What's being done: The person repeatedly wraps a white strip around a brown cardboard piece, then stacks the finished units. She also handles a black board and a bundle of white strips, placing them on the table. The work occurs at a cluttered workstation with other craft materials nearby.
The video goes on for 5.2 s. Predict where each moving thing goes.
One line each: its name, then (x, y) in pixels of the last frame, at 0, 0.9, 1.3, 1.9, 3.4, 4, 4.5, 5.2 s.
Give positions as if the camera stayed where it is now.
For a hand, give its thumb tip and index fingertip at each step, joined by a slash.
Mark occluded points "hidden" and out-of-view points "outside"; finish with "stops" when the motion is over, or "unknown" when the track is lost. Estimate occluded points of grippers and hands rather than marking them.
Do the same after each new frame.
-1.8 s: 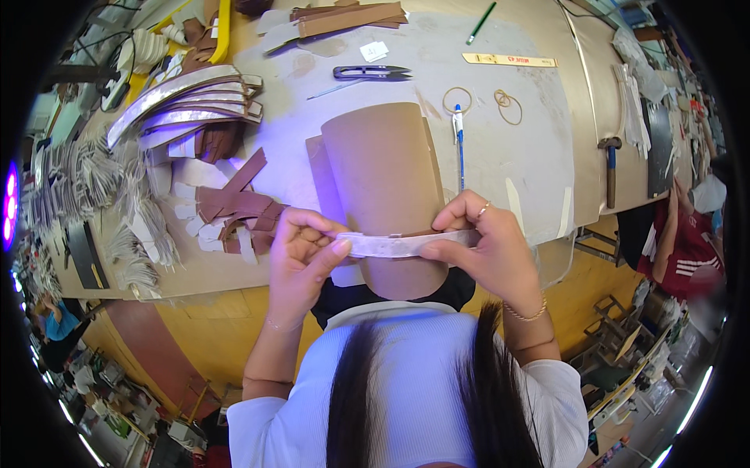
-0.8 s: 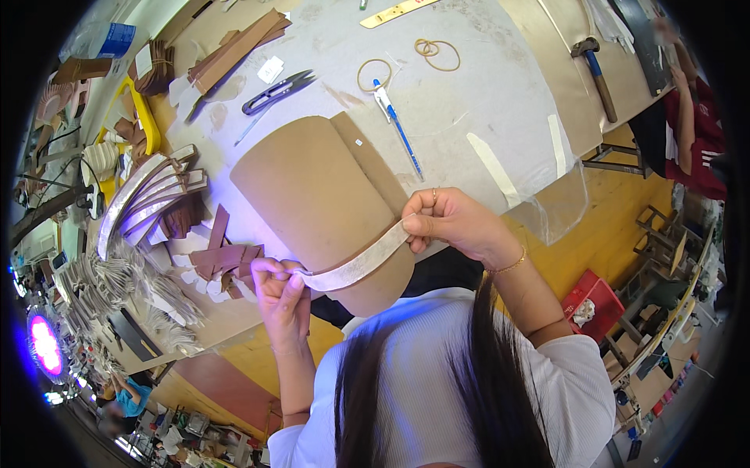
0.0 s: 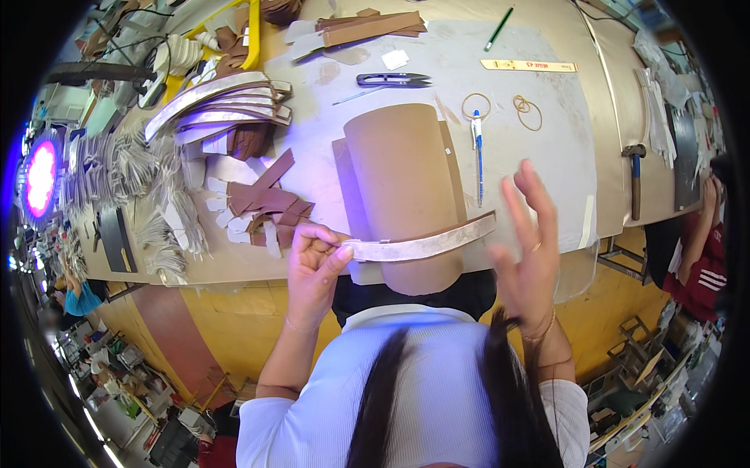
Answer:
white-lined brown strip: (416, 248) (381, 223) (202, 100) (226, 86) hidden hidden hidden hidden
stack of white-lined brown strips: (223, 105) (223, 105) (223, 105) (223, 105) (226, 100) (211, 131) (324, 246) (309, 168)
small white paper tag: (395, 58) (395, 58) (395, 58) (395, 58) (405, 56) (323, 87) (308, 153) (273, 372)
left hand: (347, 249)/(328, 236) (307, 218)/(314, 200) (140, 124)/(143, 112) (207, 147)/(193, 55) (205, 125)/(209, 94) (193, 170)/(254, 95) (280, 274)/(393, 214) (347, 209)/(338, 131)
right hand: (463, 262)/(475, 200) (540, 216)/(507, 157) (540, 207)/(508, 144) (530, 146)/(521, 118) (415, 67)/(422, 57) (339, 67)/(349, 63) (309, 116)/(338, 107) (315, 316)/(296, 318)

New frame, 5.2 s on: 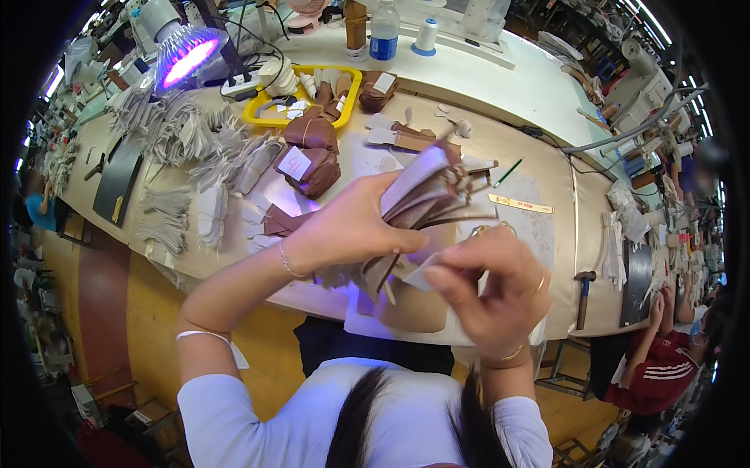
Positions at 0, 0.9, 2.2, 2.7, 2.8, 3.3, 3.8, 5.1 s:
stack of white-lined brown strips: (404, 213) (429, 214) (405, 232) (445, 163) (440, 195) (406, 250) (612, 67) hidden
small white paper tag: (422, 274) (478, 191) (449, 212) hidden hidden hidden hidden hidden
single tan rubber band: hidden hidden (444, 262) (407, 192) (424, 210) (415, 251) hidden hidden
left hand: (426, 240)/(427, 201) (462, 215)/(456, 191) (433, 236)/(430, 219) (449, 230)/(424, 152) (432, 244)/(425, 179) (421, 274)/(432, 205) (402, 150)/(400, 100) (348, 223)/(352, 212)
right hand: (431, 266)/(455, 242) (466, 194)/(487, 184) (497, 362)/(469, 332) (592, 219)/(542, 126) (551, 250)/(531, 115) (464, 286)/(442, 218) (643, 83)/(640, 84) unknown

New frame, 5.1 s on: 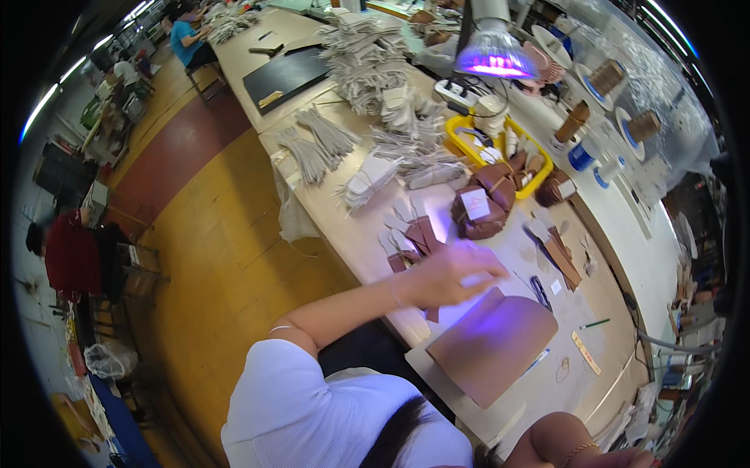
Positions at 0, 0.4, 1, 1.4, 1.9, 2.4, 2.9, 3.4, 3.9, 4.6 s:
black square board: (287, 77) (287, 77) (287, 77) (287, 77) (287, 77) (285, 79) (278, 82) (285, 92) (266, 108) (243, 122)
left hand: (493, 283)/(502, 278) (298, 138)/(298, 133) (277, 114)/(259, 112) (282, 110)/(268, 97) (244, 107)/(234, 100) (337, 80)/(336, 76) (295, 113)/(299, 109) (236, 114)/(238, 122) (226, 144)/(231, 146) (204, 150)/(208, 149)

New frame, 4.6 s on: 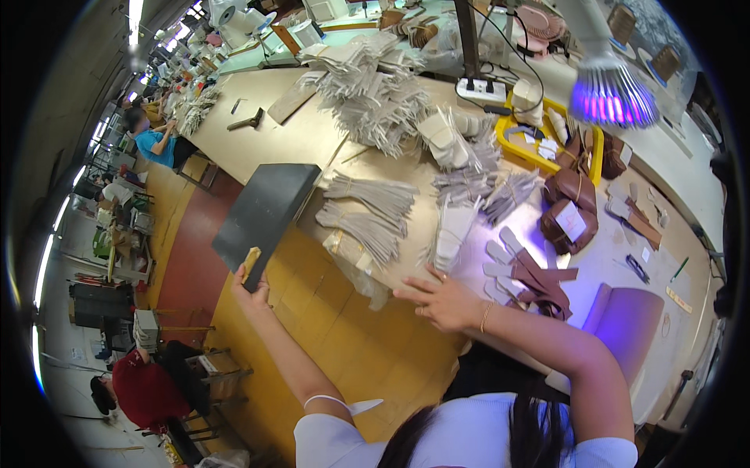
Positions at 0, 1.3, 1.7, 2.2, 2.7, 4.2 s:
black square board: (265, 218) (565, 379) hidden hidden (672, 412) (652, 390)
curved brown cardboard piece: (621, 333) (621, 333) (621, 333) (621, 333) (621, 333) (640, 327)
blue ballpoint pen: hidden (644, 344) (644, 344) (644, 344) (670, 302) (677, 255)
left hand: (240, 267)/(242, 262) (336, 444)/(355, 403) (676, 417)/(697, 359) (657, 310)/(655, 295) (665, 269)/(661, 267) (653, 237)/(640, 249)
right hand: (430, 318)/(421, 314) (628, 404)/(620, 381) unknown

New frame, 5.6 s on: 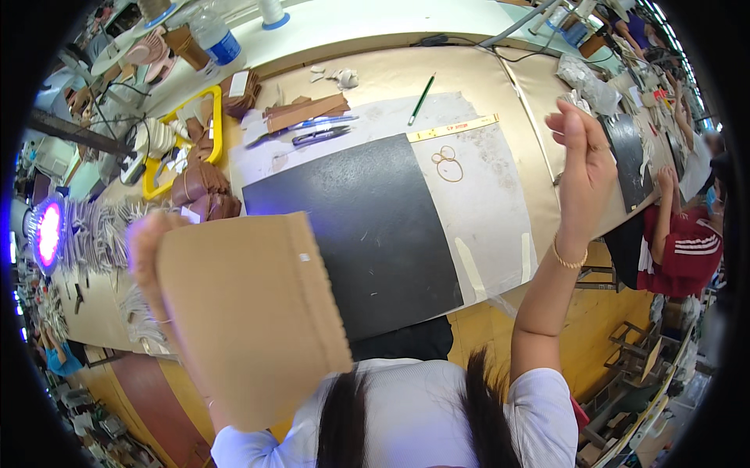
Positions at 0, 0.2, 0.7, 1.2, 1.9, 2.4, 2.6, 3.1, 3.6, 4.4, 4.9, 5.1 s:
curved brown cardboard piece: (252, 310) (327, 276) (333, 269) stops
left hand: (149, 225)/(171, 245) (306, 190)/(277, 225) (296, 168)/(303, 161) (312, 184)/(324, 198) (304, 178)/(312, 186) (305, 173)/(312, 176) (306, 173)/(312, 175) (294, 235)/(297, 225) (218, 288)/(229, 288) (195, 298)/(187, 286) (155, 308)/(155, 303) (130, 310)/(131, 306)
right hand: (556, 117)/(545, 110) (464, 146)/(468, 137) (454, 163)/(459, 163) (389, 107)/(393, 105) (338, 134)/(344, 147) (348, 123)/(349, 134) (348, 125)/(349, 136) (350, 132)/(349, 142) (354, 135)/(351, 146) (349, 136)/(347, 145) (337, 117)/(338, 123) (336, 118)/(341, 121)

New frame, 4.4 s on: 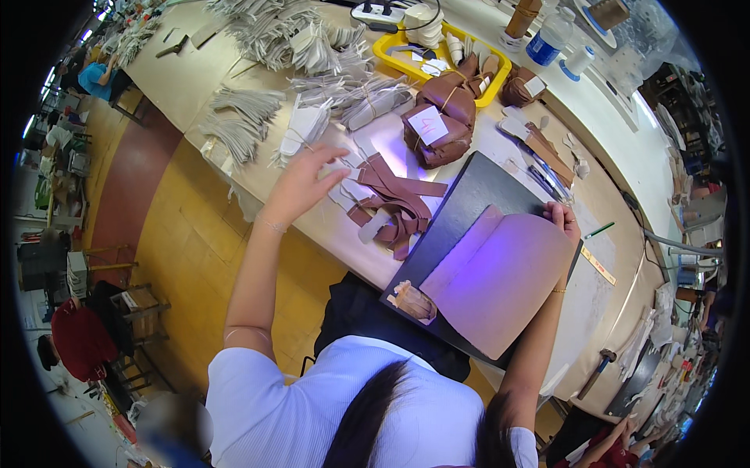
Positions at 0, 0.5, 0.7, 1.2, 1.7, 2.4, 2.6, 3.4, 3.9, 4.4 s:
bundle of pale grey strips: (248, 105) (248, 105) (248, 105) (248, 105) (213, 74) (524, 184) (541, 186) (583, 196) (574, 242) (558, 291)
small white paper scrap: hidden hidden hidden hidden hidden hidden (613, 219) (601, 399) hidden hidden
yellowish rubber band: hidden hidden hidden hidden hidden (582, 170) (593, 173) (613, 175) (621, 237) (604, 297)
left hand: (344, 171)/(346, 154) (293, 134)/(291, 130) (255, 105)/(254, 104) (244, 83)/(211, 88) (202, 67)/(196, 71) (553, 135)/(591, 192) (567, 154)/(594, 190) (602, 154)/(612, 198) (624, 230)/(619, 239) (613, 313)/(607, 290)
right hand: (558, 206)/(548, 206) (567, 189)/(559, 190) (560, 185)/(557, 188) (551, 190)/(550, 190) (568, 185)/(561, 187) (609, 224)/(629, 214) (587, 252)/(613, 237) (593, 391)/(600, 394) (563, 405)/(578, 405) (603, 316)/(616, 311)

